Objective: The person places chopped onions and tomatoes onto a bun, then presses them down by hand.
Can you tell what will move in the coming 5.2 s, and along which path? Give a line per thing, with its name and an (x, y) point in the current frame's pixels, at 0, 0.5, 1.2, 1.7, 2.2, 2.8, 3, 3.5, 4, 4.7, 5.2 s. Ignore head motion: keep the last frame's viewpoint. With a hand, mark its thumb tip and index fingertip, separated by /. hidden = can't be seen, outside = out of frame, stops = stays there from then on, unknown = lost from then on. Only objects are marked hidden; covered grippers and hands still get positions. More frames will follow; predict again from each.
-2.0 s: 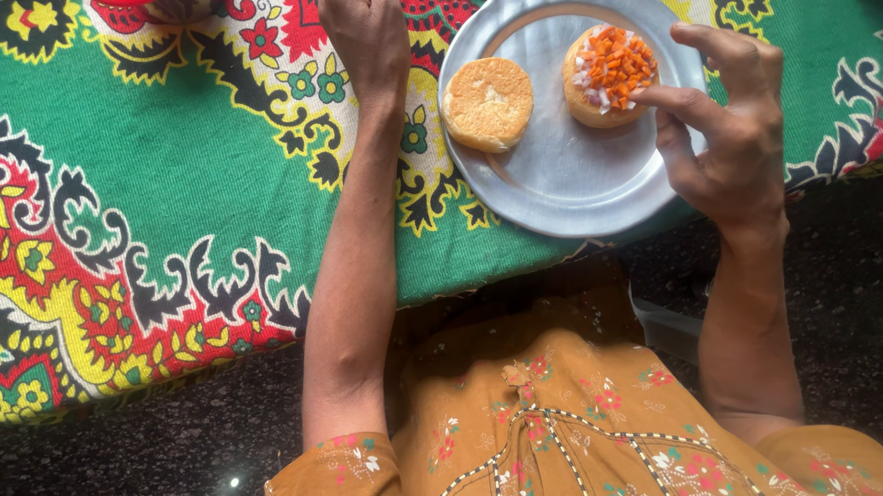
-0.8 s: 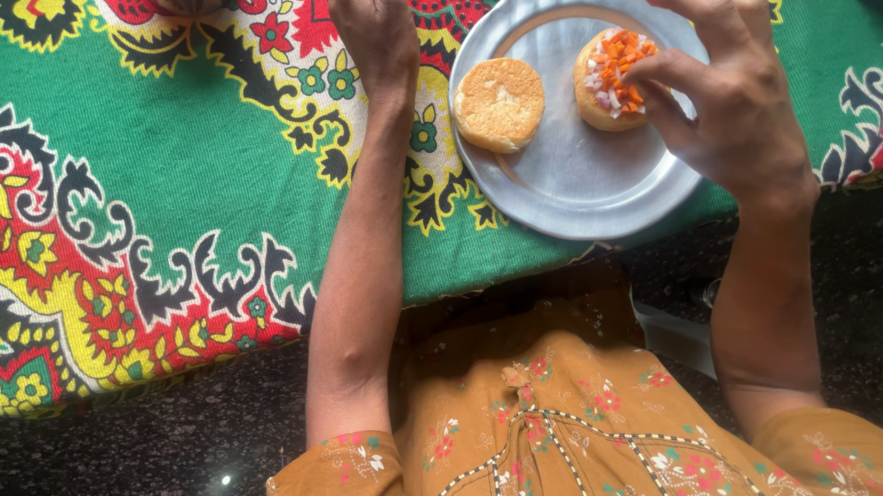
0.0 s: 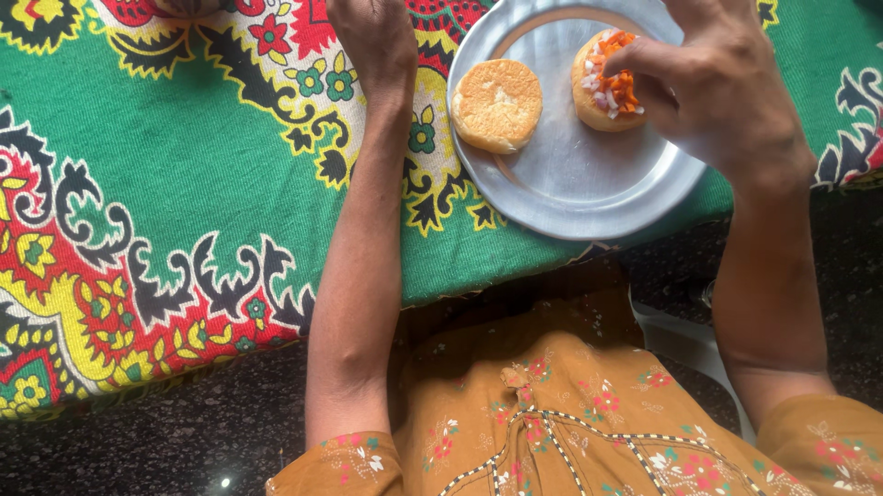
left hand: outside outside outside outside/(385, 3) outside outside stops
right hand: (641, 74)/(626, 69) (641, 75)/(617, 66) (662, 57)/(635, 56) (684, 49)/(651, 43) (685, 32)/(633, 16) (677, 21)/(628, 17) (696, 42)/(650, 19) (698, 55)/(654, 33) (686, 79)/(638, 60) (684, 92)/(640, 72) (693, 93)/(650, 66)

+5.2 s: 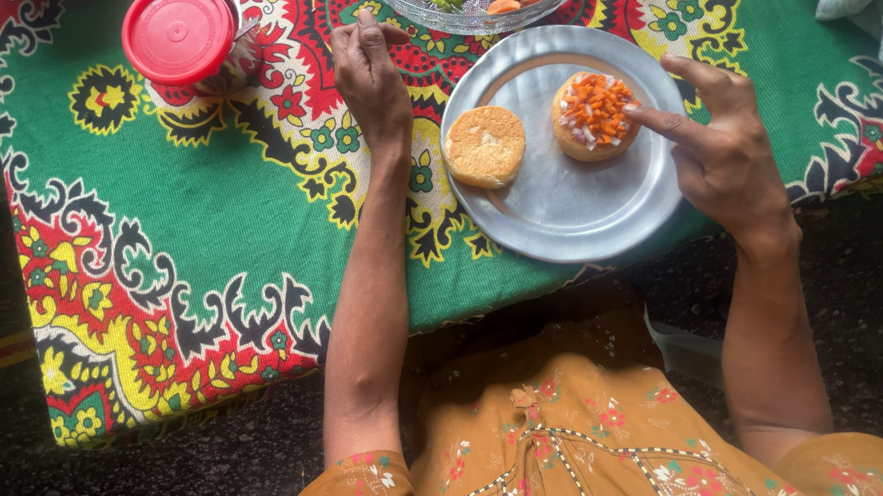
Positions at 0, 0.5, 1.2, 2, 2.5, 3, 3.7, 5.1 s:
right hand: (679, 129)/(629, 111) (660, 122)/(615, 108) (641, 126)/(595, 113) (629, 119)/(597, 113) (629, 126)/(591, 118) (624, 128)/(582, 113) (659, 101)/(600, 99) (611, 114)/(565, 124)

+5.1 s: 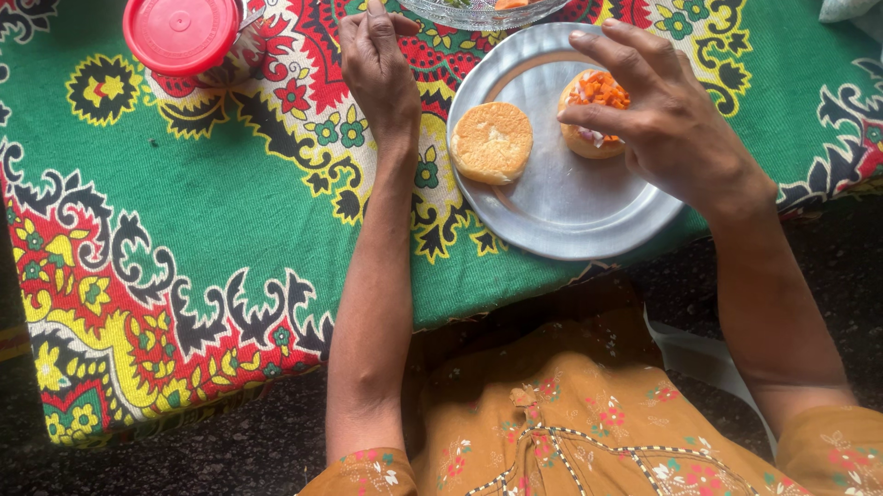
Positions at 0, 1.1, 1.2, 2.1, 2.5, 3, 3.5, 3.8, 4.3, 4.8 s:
left hand: (375, 12)/(410, 32) (373, 11)/(407, 30) (374, 11)/(408, 30) (374, 8)/(410, 27) outside/(407, 18) outside outside/(409, 4) outside/(412, 10) stops
right hand: (618, 111)/(572, 121) (635, 112)/(589, 115) (636, 104)/(588, 108) (635, 104)/(592, 102) (648, 76)/(604, 68) (702, 307)/(647, 277) (650, 82)/(599, 51) (661, 83)/(603, 67) (651, 100)/(605, 73) (636, 112)/(609, 76)

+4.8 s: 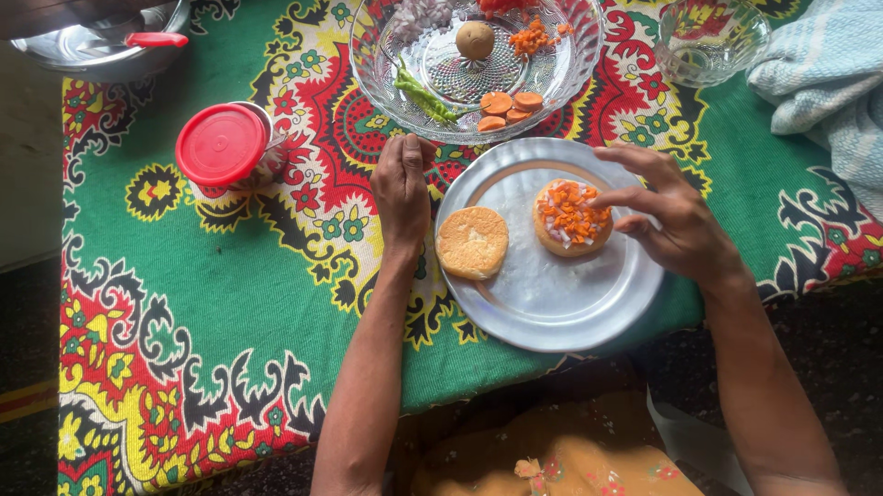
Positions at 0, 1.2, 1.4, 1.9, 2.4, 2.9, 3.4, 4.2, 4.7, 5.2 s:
left hand: (410, 136)/(429, 153) (410, 135)/(428, 151) (411, 136)/(430, 152) (412, 135)/(431, 152) (412, 133)/(431, 150) (411, 134)/(430, 151) (413, 135)/(431, 152) (423, 127)/(419, 114) (443, 119)/(433, 124) (435, 117)/(430, 125)
right hand: (609, 235)/(587, 204) (615, 221)/(600, 199) (613, 223)/(599, 200) (614, 223)/(588, 184) (609, 225)/(576, 190) (597, 228)/(579, 193) (606, 221)/(585, 185) (565, 36)/(562, 33) outside (516, 15)/outside

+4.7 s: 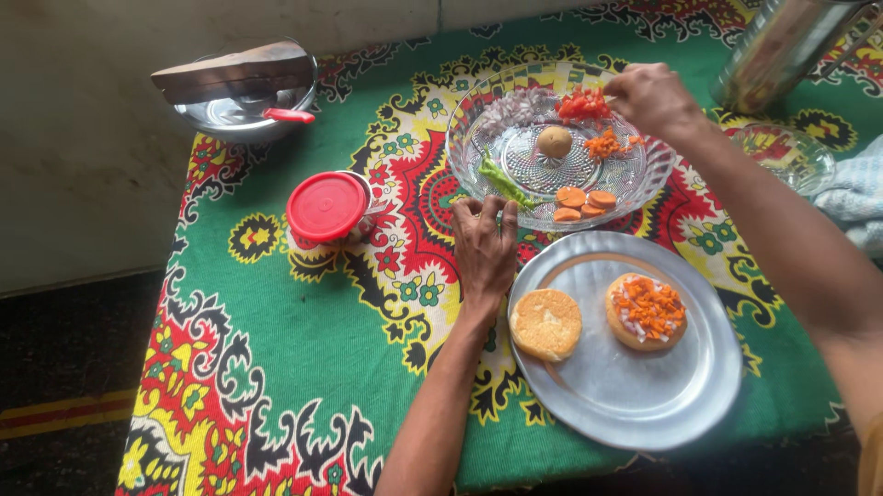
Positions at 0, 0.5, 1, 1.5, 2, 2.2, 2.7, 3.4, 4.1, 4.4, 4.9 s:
pinch of chopped tomato: (595, 99) (574, 104) (581, 92) (629, 121) (667, 296) (668, 298) (659, 304) (653, 292) (655, 300) (647, 305) (642, 310)
left hand: (514, 204)/(503, 207) (508, 201)/(500, 207) (525, 206)/(504, 208) (547, 234)/(501, 211) (543, 238)/(501, 218) stops
right hand: (608, 101)/(605, 89) (580, 117)/(579, 98) (597, 90)/(590, 80) (655, 122)/(642, 118) (698, 320)/(670, 307) (700, 326)/(667, 308) (692, 327)/(660, 310) (689, 308)/(669, 292) (703, 315)/(686, 304) (696, 344)/(675, 332) (681, 329)/(664, 319)

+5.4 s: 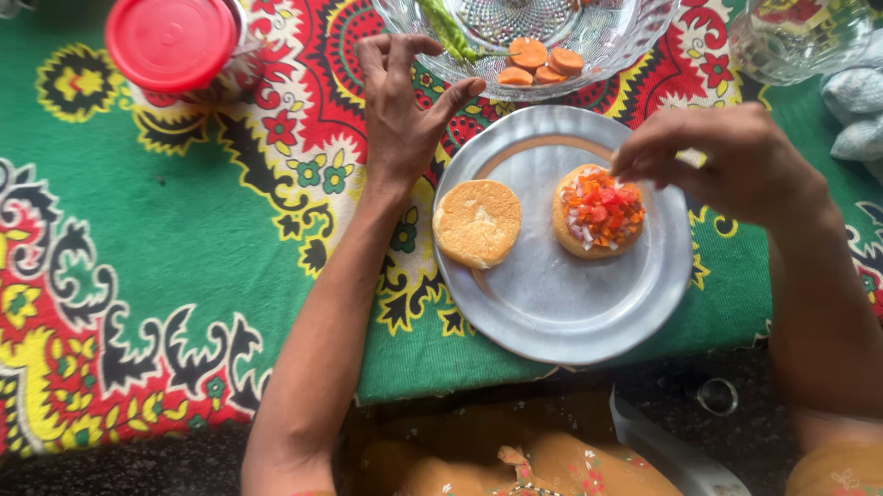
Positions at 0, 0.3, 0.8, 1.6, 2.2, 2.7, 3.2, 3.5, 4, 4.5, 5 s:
round steel plate: (563, 234) (563, 234) (576, 217) (557, 216) (573, 225) (578, 214) (567, 227) stops
large glass platter of vegetables: (526, 23) (526, 23) (526, 23) (526, 23) outside stops
left hand: (482, 85)/(429, 46) (469, 140)/(423, 86) (572, 358)/(584, 305) (512, 329)/(522, 292) (504, 329)/(521, 293) (492, 308)/(511, 271) (595, 335)/(631, 305) (588, 331)/(615, 299) (586, 324)/(615, 301) (580, 319)/(611, 298) (581, 319)/(611, 298)
right hand: (634, 188)/(625, 168) (660, 171)/(645, 149) (685, 186)/(697, 176) (629, 88)/(621, 77) (595, 40)/(584, 28) (640, 111)/(624, 90) (634, 116)/(621, 116) (625, 141)/(609, 137) (617, 176)/(600, 160) (611, 176)/(597, 157) (607, 169)/(594, 139)

